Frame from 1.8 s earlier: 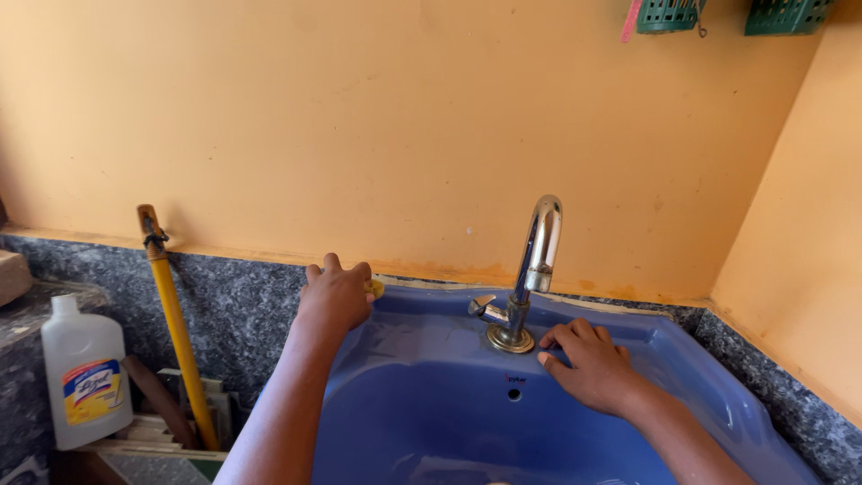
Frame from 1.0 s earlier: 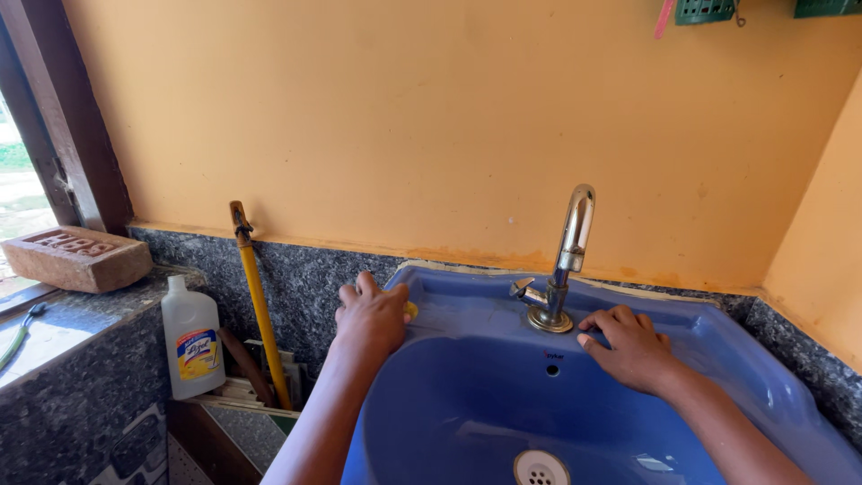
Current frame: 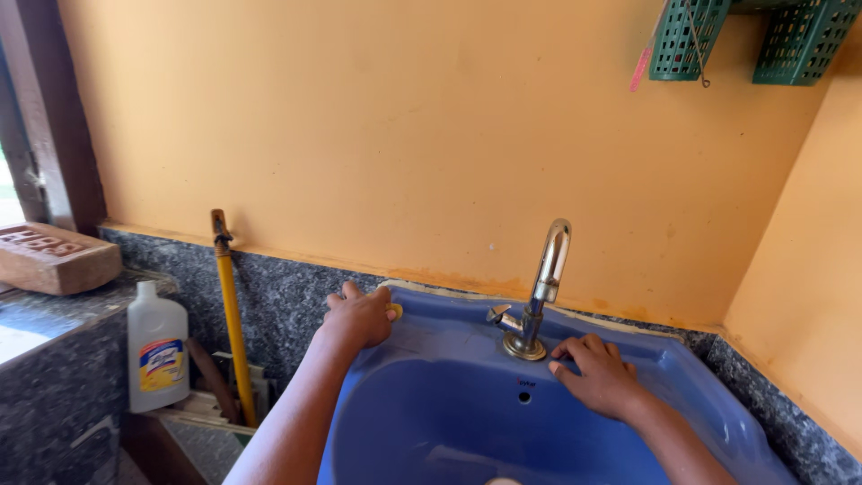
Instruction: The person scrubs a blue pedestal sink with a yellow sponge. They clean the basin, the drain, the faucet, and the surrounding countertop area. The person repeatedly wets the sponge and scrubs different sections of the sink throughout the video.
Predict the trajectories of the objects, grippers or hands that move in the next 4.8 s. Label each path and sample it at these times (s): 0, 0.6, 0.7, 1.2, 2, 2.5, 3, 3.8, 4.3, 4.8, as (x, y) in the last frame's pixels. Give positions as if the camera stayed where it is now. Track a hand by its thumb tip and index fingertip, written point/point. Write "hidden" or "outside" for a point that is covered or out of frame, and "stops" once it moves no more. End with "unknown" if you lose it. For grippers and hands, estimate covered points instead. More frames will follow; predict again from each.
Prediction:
yellow sponge: (393, 311) (376, 352) (381, 345) (397, 311) (501, 340) (532, 351) (604, 323) (563, 321) (603, 330) (565, 332)
left hand: (393, 313)/(385, 299) (376, 363)/(367, 345) (379, 355)/(370, 336) (401, 311)/(393, 301) (504, 339)/(474, 331) (538, 339)/(528, 337) (469, 324)/(464, 330) (467, 338)/(458, 335) (466, 338)/(455, 326) (484, 343)/(476, 328)
right hand: (554, 371)/(558, 357) (553, 380)/(555, 359) (554, 379)/(556, 359) (548, 378)/(554, 364) (528, 367)/(542, 326) (541, 351)/(544, 339) (584, 320)/(616, 316) (569, 340)/(560, 316) (613, 352)/(592, 323) (593, 352)/(549, 333)

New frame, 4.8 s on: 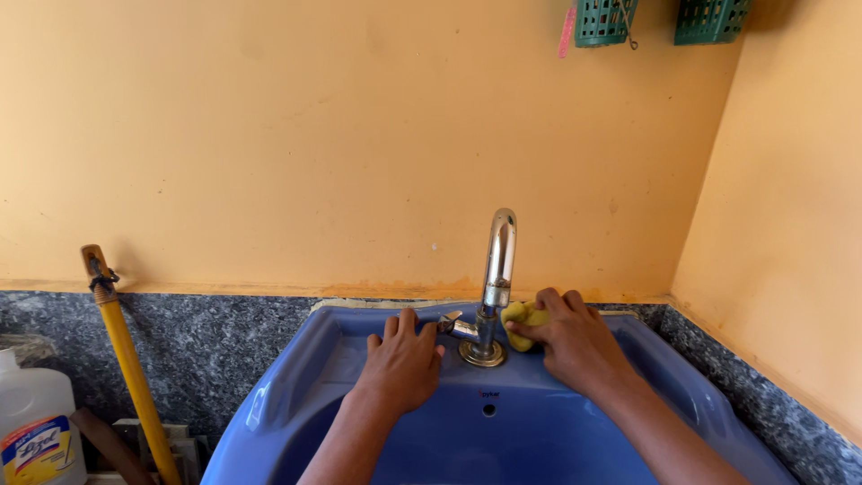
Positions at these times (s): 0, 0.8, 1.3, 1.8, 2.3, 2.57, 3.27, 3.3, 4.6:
yellow sponge: (523, 325) (595, 328) (656, 361) (703, 437) (690, 409) (664, 373) (619, 326) (612, 326) (576, 354)
left hand: (439, 351)/(429, 334) (445, 355)/(431, 331) (446, 414)/(433, 351) outside/(393, 436) (416, 453)/(398, 390) (421, 406)/(408, 360) (428, 363)/(406, 351) stops
right hand: (554, 343)/(507, 328) (619, 349)/(590, 333) (677, 385)/(649, 365) (734, 474)/(696, 440) (714, 442)/(679, 405) (679, 398)/(655, 374) (623, 339)/(623, 324) (617, 338)/(618, 322) (608, 370)/(578, 347)

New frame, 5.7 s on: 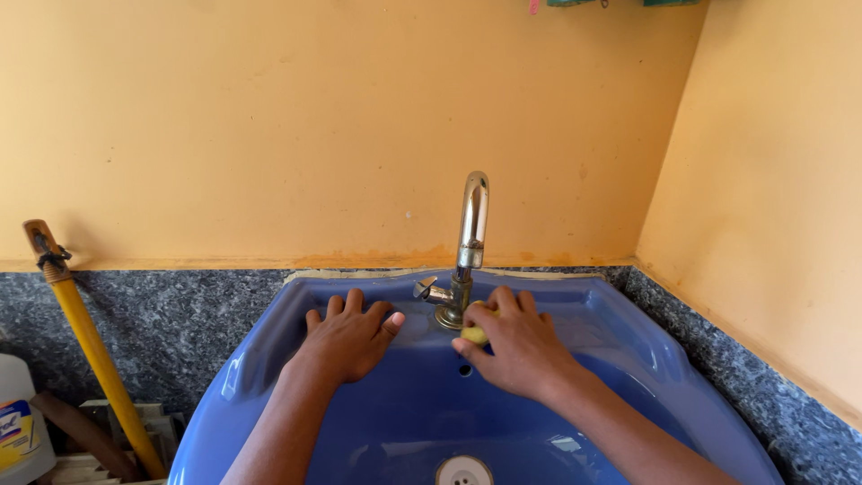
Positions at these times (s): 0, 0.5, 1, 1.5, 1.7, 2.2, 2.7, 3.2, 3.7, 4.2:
yellow sponge: (478, 331) (524, 322) (428, 350) (406, 364) (445, 360) (468, 354) (516, 326) (542, 314) (515, 315) (473, 335)
right hand: (461, 352)/(474, 327) (503, 339)/(513, 320) (448, 369)/(416, 362) (418, 392)/(398, 385) (480, 372)/(437, 379) (503, 370)/(467, 371) (545, 336)/(516, 330) (565, 324)/(539, 317) (536, 330)/(512, 314) (497, 351)/(474, 336)

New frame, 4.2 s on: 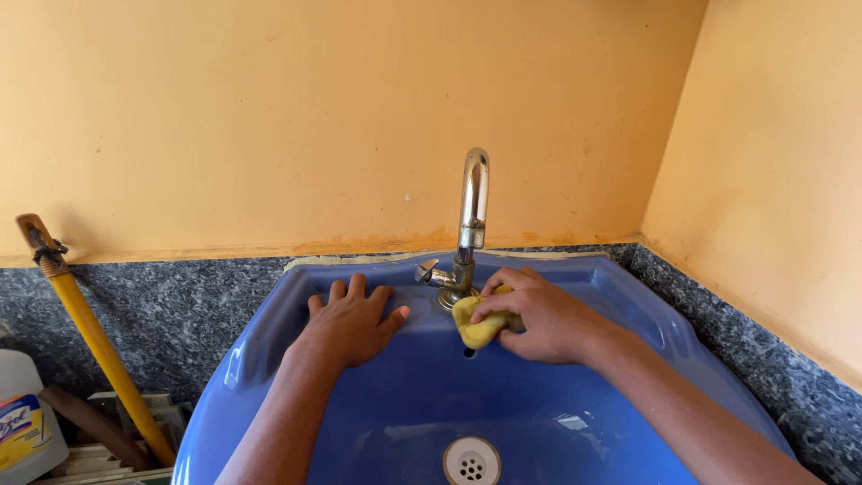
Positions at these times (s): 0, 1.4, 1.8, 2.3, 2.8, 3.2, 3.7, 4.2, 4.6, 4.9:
yellow sponge: (480, 319) (487, 396) (500, 429) (461, 468) (531, 446) (428, 448) (486, 467) (546, 435) outside outside
left hand: (405, 309)/(386, 294) (402, 412)/(401, 344) (418, 410)/(410, 403) (410, 408)/(403, 400) (410, 412)/(407, 400) (411, 410)/(408, 397) (407, 415)/(405, 402) (404, 416)/(397, 413) (404, 419)/(391, 421) (405, 421)/(387, 423)
right hand: (505, 335)/(481, 320) (509, 414)/(487, 401) (496, 426)/(476, 409) (478, 472)/(453, 466) (510, 445)/(495, 430) (446, 452)/(424, 424) (480, 480)/(482, 462) (530, 431)/(532, 424) outside outside

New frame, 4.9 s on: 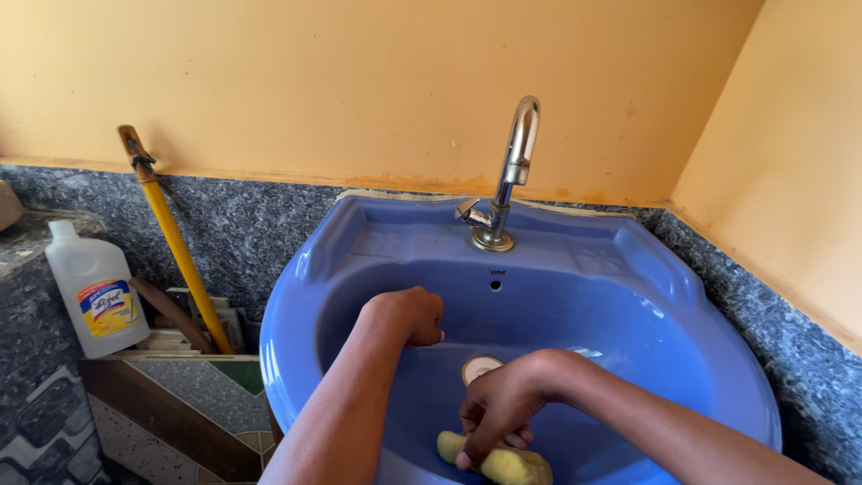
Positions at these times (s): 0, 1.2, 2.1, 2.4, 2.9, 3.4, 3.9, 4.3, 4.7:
yellow sponge: (496, 461) (524, 393) (566, 406) (569, 393) (588, 433) (481, 430) (421, 393) (409, 392) (435, 279)
left hand: (436, 340)/(420, 341) (432, 342)/(420, 343) (435, 342)/(419, 344) (431, 341)/(415, 347) (435, 348)/(407, 351) (438, 325)/(427, 319) (435, 274)/(431, 267) (429, 268)/(426, 259) (426, 254)/(414, 252)
right hand: (466, 467)/(492, 450) (504, 395)/(502, 388) (549, 412)/(542, 388) (539, 389)/(540, 354) (553, 417)/(585, 410) (454, 441)/(450, 401) (445, 427)/(401, 379) (399, 400)/(389, 368) (446, 301)/(437, 278)

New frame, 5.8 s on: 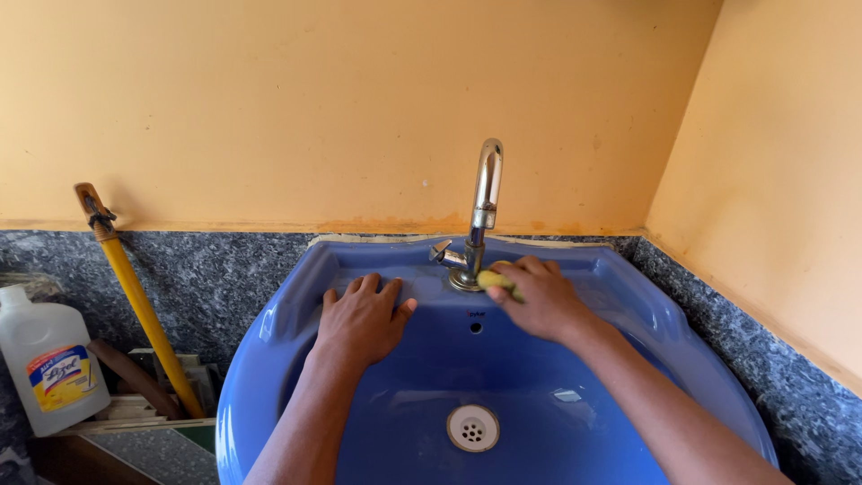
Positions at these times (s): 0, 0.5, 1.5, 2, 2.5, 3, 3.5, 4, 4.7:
yellow sponge: (498, 283) (519, 277) (582, 254) (620, 285) (643, 306) (619, 287) (598, 270) (627, 286) (640, 302)
left hand: (412, 301)/(395, 282) (415, 298)/(393, 296) (426, 314)/(411, 296) (430, 333)/(420, 296) (414, 361)/(403, 322) (415, 332)/(407, 290) (418, 318)/(412, 280) (397, 364)/(395, 296) (387, 370)/(387, 300)
right hand: (494, 289)/(496, 267) (521, 288)/(507, 273) (572, 270)/(573, 251) (607, 302)/(609, 294) (648, 323)/(636, 312) (618, 302)/(614, 293) (599, 280)/(596, 277) (631, 305)/(622, 301) (639, 319)/(631, 309)

